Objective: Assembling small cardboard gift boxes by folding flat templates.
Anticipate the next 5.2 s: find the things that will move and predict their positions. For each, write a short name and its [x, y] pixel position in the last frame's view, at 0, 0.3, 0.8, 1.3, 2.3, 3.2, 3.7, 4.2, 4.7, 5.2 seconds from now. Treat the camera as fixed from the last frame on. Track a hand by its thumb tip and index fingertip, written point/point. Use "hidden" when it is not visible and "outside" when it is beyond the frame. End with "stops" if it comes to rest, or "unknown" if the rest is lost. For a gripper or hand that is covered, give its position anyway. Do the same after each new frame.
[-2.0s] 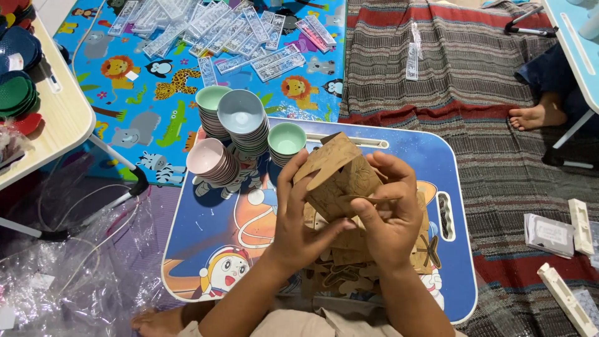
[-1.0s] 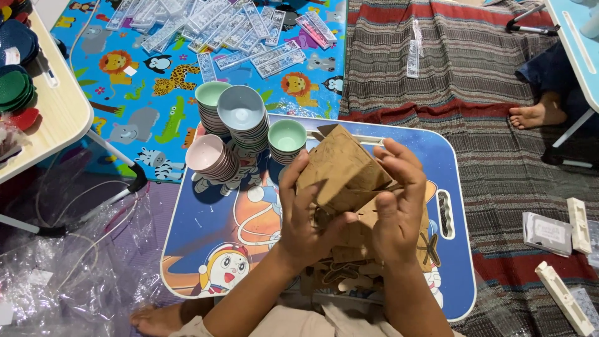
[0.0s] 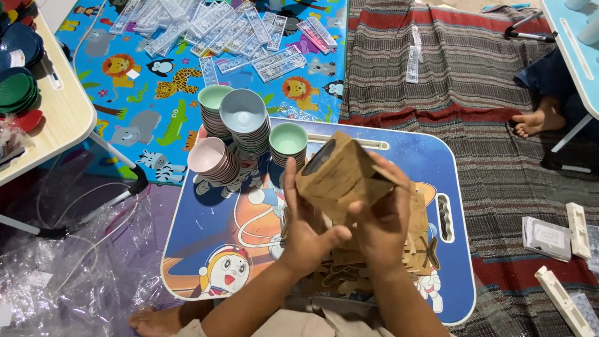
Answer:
brown cardboard gift box: [341, 178] [329, 181] [328, 177] [326, 167] [367, 196] [363, 191] [356, 182] [352, 204] [348, 220] [347, 226]
left hand: [343, 233]/[285, 164] [329, 209]/[273, 152] [336, 204]/[298, 147] [331, 189]/[298, 138] [365, 211]/[347, 146] [363, 231]/[321, 154] [348, 216]/[324, 153] [325, 222]/[319, 167] [328, 243]/[320, 180] [355, 273]/[333, 178]
right hand: [352, 204]/[383, 161] [351, 209]/[379, 166] [353, 186]/[350, 182] [356, 177]/[350, 182] [366, 210]/[382, 195] [391, 241]/[427, 179] [401, 242]/[392, 197] [370, 236]/[367, 201] [364, 260]/[369, 180] [355, 271]/[356, 193]

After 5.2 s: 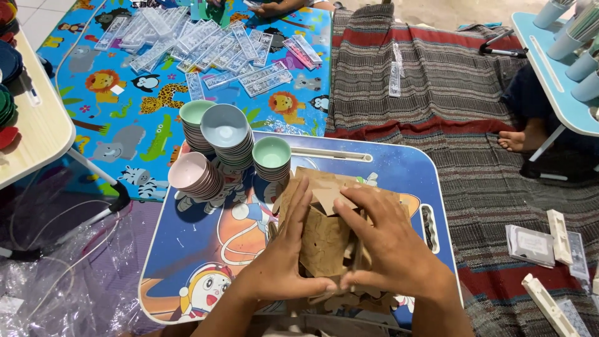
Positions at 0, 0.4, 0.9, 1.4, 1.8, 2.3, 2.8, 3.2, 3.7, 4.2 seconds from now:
brown cardboard gift box: [328, 238] [334, 241] [326, 235] [340, 236] [339, 250] [339, 235] [338, 232] [339, 230] [335, 230] [342, 234]
left hand: [336, 285]/[312, 189] [332, 302]/[301, 193] [327, 276]/[300, 198] [322, 265]/[312, 219] [343, 287]/[318, 261] [337, 264]/[322, 249] [332, 244]/[323, 241] [342, 254]/[328, 232] [338, 244]/[335, 237] [350, 272]/[331, 276]
right hand: [337, 284]/[335, 204] [353, 272]/[345, 209] [346, 297]/[344, 233] [375, 231]/[377, 206] [380, 229]/[379, 208] [356, 243]/[367, 206] [335, 266]/[365, 198] [364, 276]/[362, 199] [359, 281]/[360, 199] [323, 288]/[384, 203]

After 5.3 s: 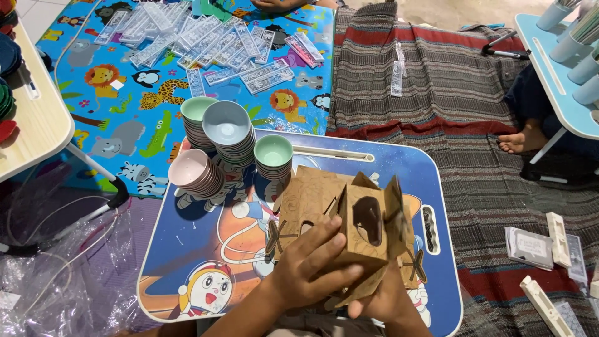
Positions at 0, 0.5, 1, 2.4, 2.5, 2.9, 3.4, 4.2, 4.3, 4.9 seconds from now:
brown cardboard gift box: [365, 234] [373, 239] [355, 246] [328, 247] [301, 233] [268, 207] [266, 210] [304, 220] [304, 220] [307, 208]
small mint green bowl: [273, 151] [273, 151] [273, 151] [273, 151] [273, 151] [273, 151] [273, 150] [315, 230] [309, 220] [315, 214]
left hand: [347, 272]/[359, 269] [344, 288]/[339, 286] [337, 287]/[344, 275] [322, 278]/[325, 263] [303, 269]/[280, 226] [212, 213]/[252, 160] [213, 210]/[259, 158] [263, 203]/[307, 204] [265, 200]/[315, 198] [268, 207]/[299, 192]
right hand: [351, 311]/[351, 228] [352, 287]/[351, 250] [343, 305]/[359, 237] [339, 290]/[333, 199] [355, 218]/[328, 165] [289, 167]/[282, 157] [286, 173]/[286, 168] [307, 275]/[303, 246] [322, 299]/[306, 245] [342, 224]/[369, 211]

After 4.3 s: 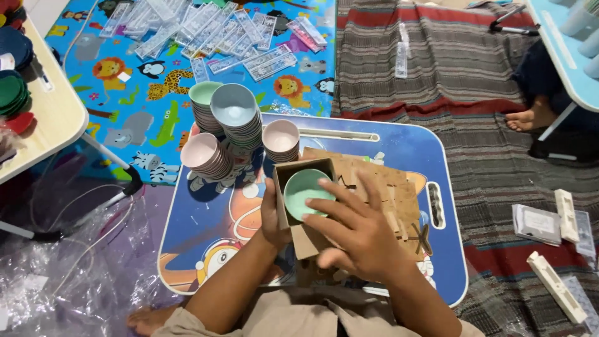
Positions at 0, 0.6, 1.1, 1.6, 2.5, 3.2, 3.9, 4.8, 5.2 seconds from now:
brown cardboard gift box: [305, 198] [307, 187] [300, 181] [323, 210] [325, 206] [339, 217] [325, 190] [331, 206] [333, 188]
small mint green bowl: [308, 194] [314, 189] [303, 175] [320, 207] hidden hidden hidden hidden hidden
left hand: [267, 181]/[315, 177] [270, 188]/[300, 172] [255, 189]/[304, 163] [276, 193]/[304, 163] [318, 211]/[312, 163] [314, 214]/[333, 200] [306, 199]/[302, 154] [324, 212]/[315, 185] [313, 193]/[304, 166]
right hand: [321, 262]/[306, 217] [341, 200]/[367, 186] [311, 221]/[330, 181] [354, 217]/[329, 213] [342, 219]/[352, 172] [351, 210]/[359, 168] [357, 215]/[359, 177] [349, 205]/[355, 171] [348, 233]/[360, 168]

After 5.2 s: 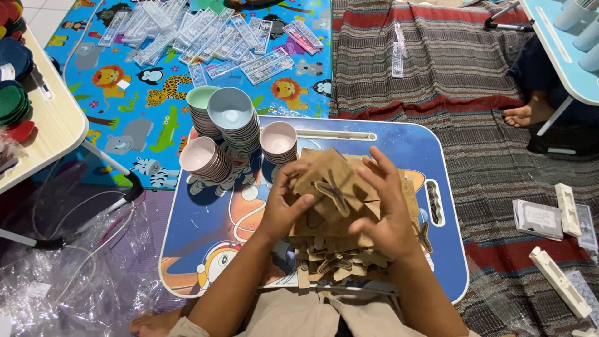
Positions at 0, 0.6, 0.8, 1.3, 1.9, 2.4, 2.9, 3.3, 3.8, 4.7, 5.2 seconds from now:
brown cardboard gift box: [332, 187] [336, 190] [337, 191] [326, 194] [318, 193] [321, 201] [317, 201] [323, 202] [323, 192] [317, 194] [322, 189]
left hand: [313, 193]/[303, 167] [330, 213]/[321, 198] [330, 210]/[327, 204] [308, 191]/[306, 190] [296, 181]/[296, 179] [305, 191]/[305, 189] [301, 187]/[316, 171] [303, 187]/[310, 185] [300, 188]/[286, 181] [310, 196]/[312, 184] [313, 195]/[304, 165]
right hand: [348, 232]/[359, 167] [341, 201]/[335, 186] [341, 208]/[334, 193] [338, 204]/[331, 199] [333, 209]/[319, 212] [327, 223]/[318, 219] [335, 213]/[322, 202] [334, 215]/[322, 214] [341, 206]/[331, 199] [330, 223]/[338, 210] [331, 196]/[337, 197]

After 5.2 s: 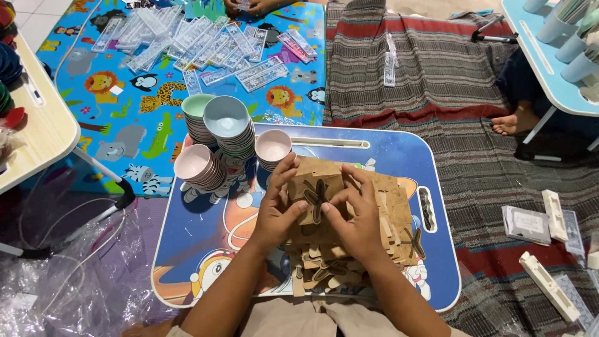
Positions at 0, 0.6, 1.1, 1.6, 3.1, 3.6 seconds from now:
brown cardboard gift box: [316, 197] [321, 187] [318, 186] [311, 194] [394, 155] [404, 150]
left hand: [308, 203]/[299, 172] [317, 200]/[310, 175] [313, 196]/[305, 193] [305, 193]/[296, 197] [292, 200]/[287, 160] [296, 190]/[286, 161]
right hand: [325, 203]/[332, 204] [329, 196]/[334, 198] [324, 200]/[330, 200] [318, 209]/[324, 210] [415, 156]/[406, 158] [418, 140]/[428, 126]

